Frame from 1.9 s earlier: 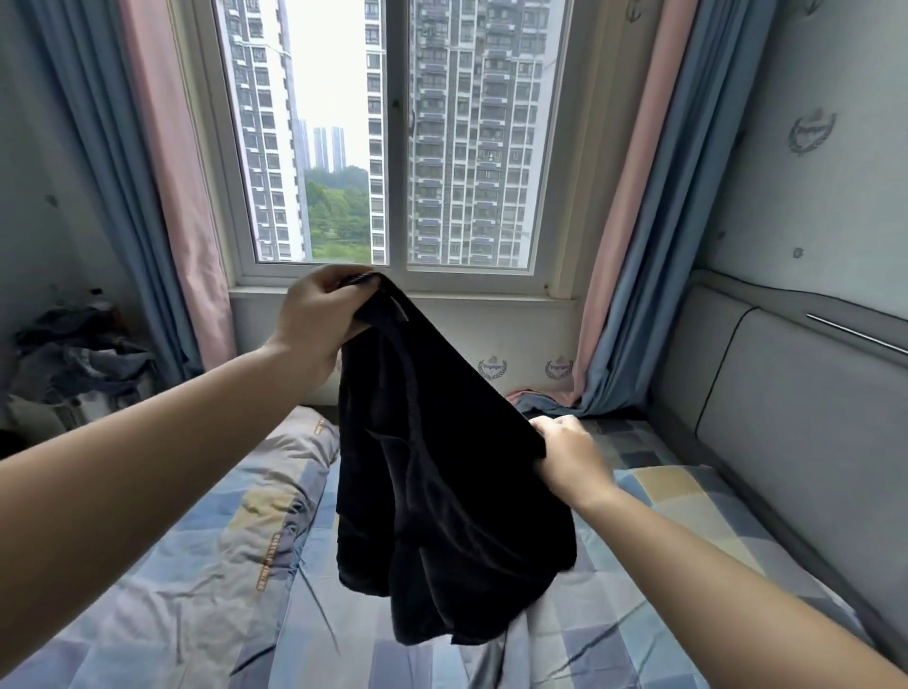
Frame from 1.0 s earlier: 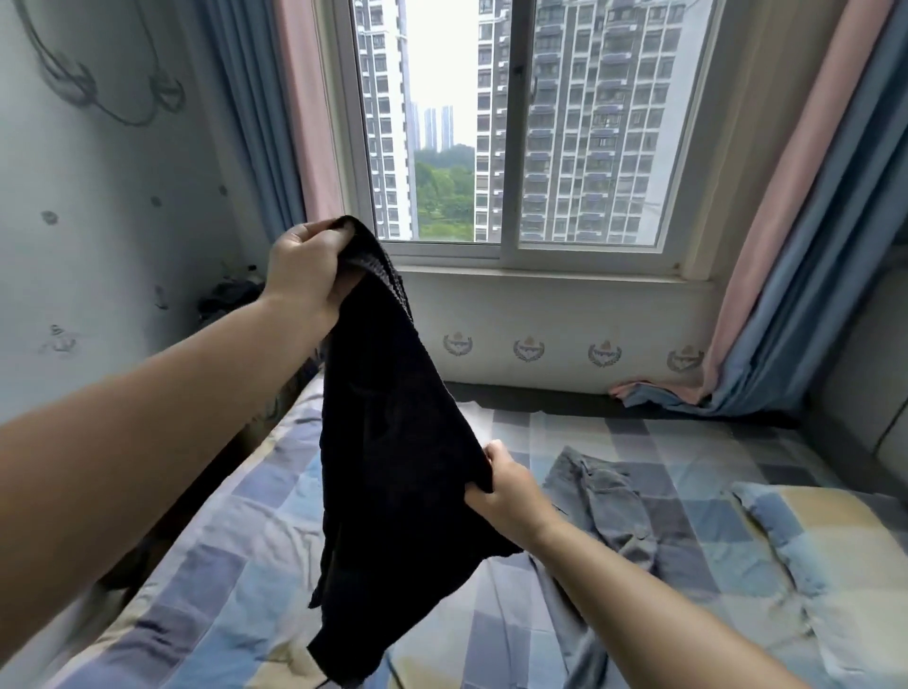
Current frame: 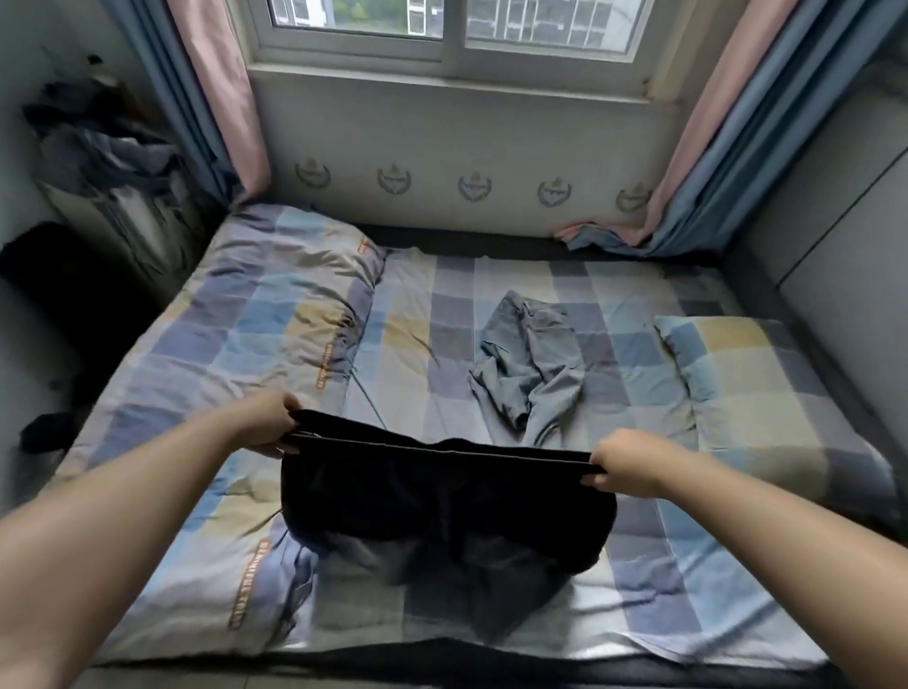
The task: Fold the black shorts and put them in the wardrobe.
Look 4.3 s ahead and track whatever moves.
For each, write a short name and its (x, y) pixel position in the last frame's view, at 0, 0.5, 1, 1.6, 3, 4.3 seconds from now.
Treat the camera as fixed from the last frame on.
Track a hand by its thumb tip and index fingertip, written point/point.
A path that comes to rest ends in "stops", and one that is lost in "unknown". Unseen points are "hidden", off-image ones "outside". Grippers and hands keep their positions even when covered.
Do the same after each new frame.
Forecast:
black shorts: (447, 511) (485, 356) (535, 339) (508, 516) (454, 522) (532, 498)
left hand: (282, 422)/(302, 430) (342, 209)/(366, 201) (384, 315)/(402, 307) (400, 622)/(402, 603) (364, 572)/(369, 563) (576, 567)/(576, 531)
right hand: (583, 478)/(606, 476) (695, 289)/(699, 291) (694, 390)/(696, 384) (625, 655)/(625, 649) (384, 502)/(384, 485) (567, 453)/(560, 428)

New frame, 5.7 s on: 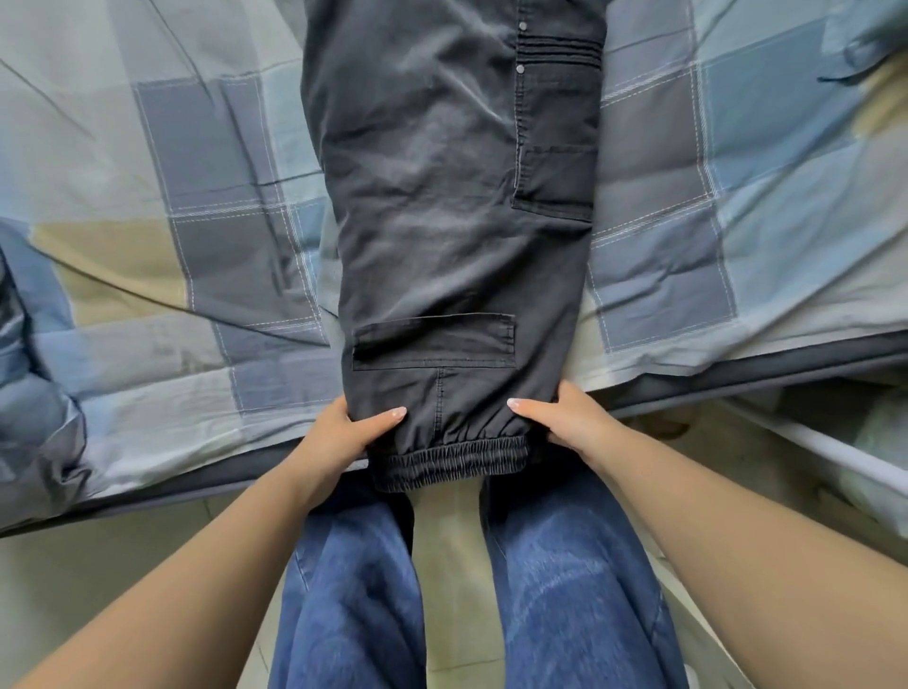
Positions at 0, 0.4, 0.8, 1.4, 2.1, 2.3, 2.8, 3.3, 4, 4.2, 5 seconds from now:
black shorts: (454, 213) (451, 233) (166, 127) hidden outside outside (96, 281) (145, 183) (196, 187) (202, 191) (208, 282)
left hand: (406, 411)/(400, 391) (372, 427)/(387, 412) outside unknown
right hand: (504, 401)/(515, 387) (557, 405)/(583, 377) (555, 148)/(515, 130) unknown

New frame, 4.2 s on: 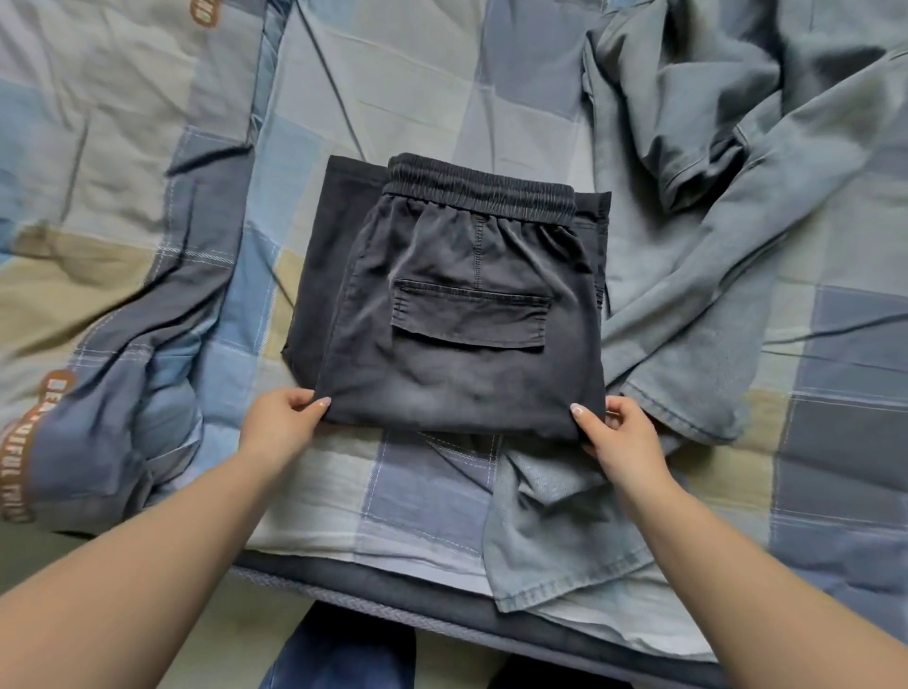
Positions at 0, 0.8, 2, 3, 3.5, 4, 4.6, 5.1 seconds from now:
black shorts: (454, 298) (440, 394) (440, 390) (469, 420) outside hidden hidden hidden
left hand: (324, 399)/(317, 400) (435, 403)/(440, 348) (366, 426)/(350, 372) (410, 406)/(406, 378) outside unknown
right hand: (569, 405)/(582, 405) (463, 407)/(477, 343) (492, 483)/(497, 429) (555, 420)/(558, 384) outside unknown

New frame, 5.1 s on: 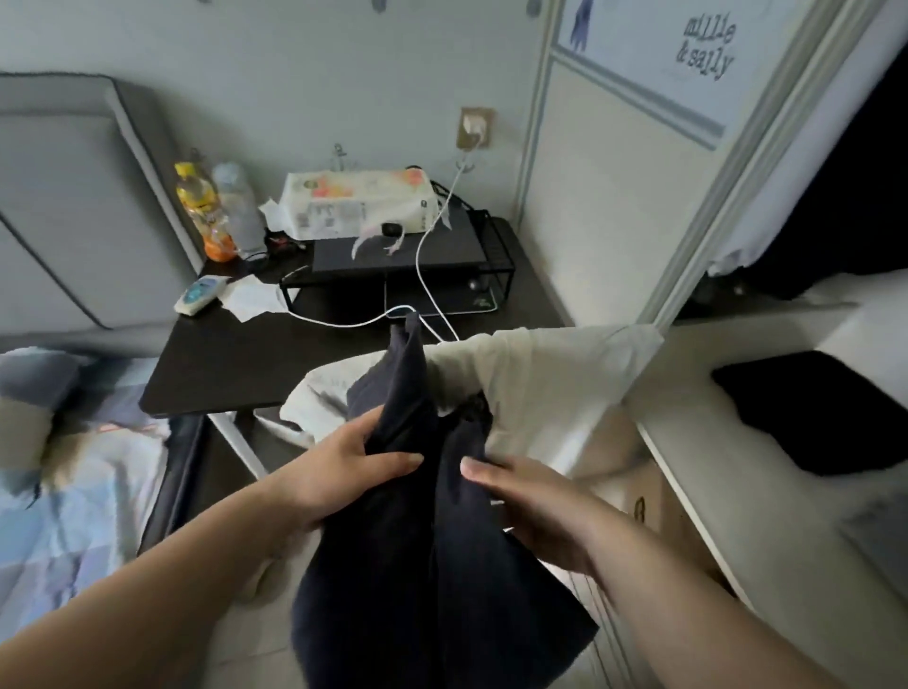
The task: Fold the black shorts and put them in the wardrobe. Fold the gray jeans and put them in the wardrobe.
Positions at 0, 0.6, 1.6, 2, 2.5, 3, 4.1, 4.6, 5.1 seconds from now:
black shorts: (426, 540) (669, 491) outside outside outside outside outside outside hidden
left hand: (419, 458)/(429, 419) (660, 420)/(673, 398) (840, 417)/(851, 401) outside outside (878, 527)/(859, 507) (845, 379)/(857, 371) (681, 281)/(679, 268) (361, 391)/(344, 372)
right hand: (450, 471)/(433, 472) (716, 492)/(706, 446) outside outside outside outside outside (720, 289)/(715, 275) (433, 353)/(413, 347)

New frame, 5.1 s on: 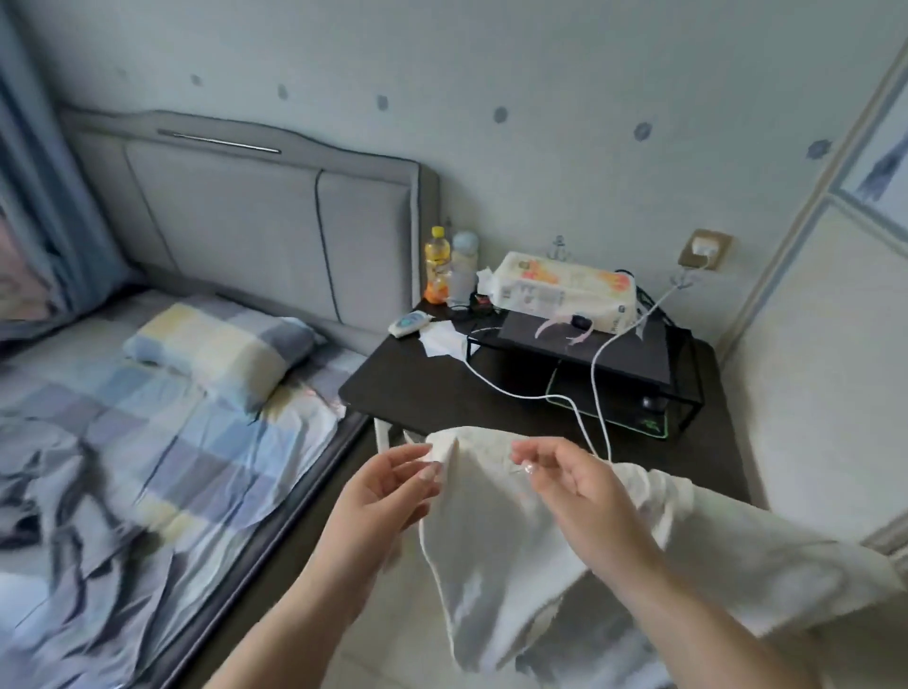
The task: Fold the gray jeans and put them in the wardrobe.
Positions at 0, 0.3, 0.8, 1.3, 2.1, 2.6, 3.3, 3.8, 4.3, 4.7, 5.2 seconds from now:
gray jeans: (64, 533) (64, 533) (64, 533) (64, 533) (64, 533) (4, 527) outside outside outside outside outside
left hand: (445, 474)/(439, 450) (108, 552)/(114, 532) outside outside (21, 532)/outside (42, 526)/(41, 508) outside outside outside outside outside
right hand: (525, 465)/(506, 452) (237, 504)/(207, 495) outside outside (55, 529)/(59, 515) (23, 485)/(66, 480) outside outside outside outside outside

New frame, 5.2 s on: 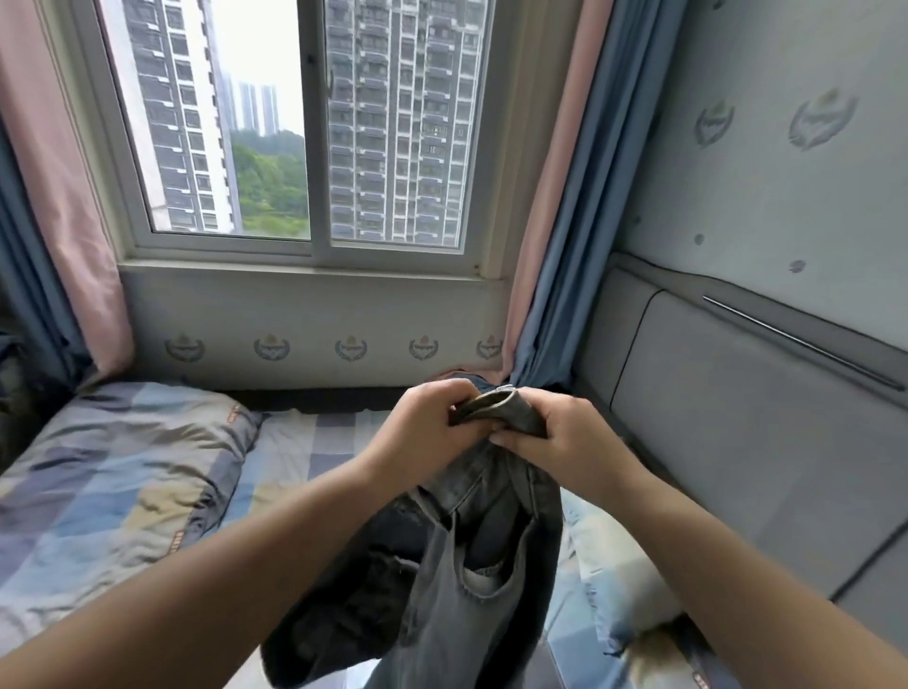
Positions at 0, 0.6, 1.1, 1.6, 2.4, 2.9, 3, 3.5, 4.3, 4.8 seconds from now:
gray jeans: (454, 561) (470, 528) (467, 536) (489, 383) (414, 366) outside outside outside outside outside
left hand: (486, 425)/(473, 424) (307, 509)/(319, 510) (251, 405)/(279, 390) (342, 145)/(317, 163) (83, 181)/(26, 240) outside outside outside outside outside
right hand: (488, 435)/(480, 400) (559, 337)/(550, 324) (627, 330)/(630, 316) (729, 227)/(740, 223) (513, 35)/(511, 25) (113, 491)/(104, 486) (42, 528)/(27, 526) outside outside outside

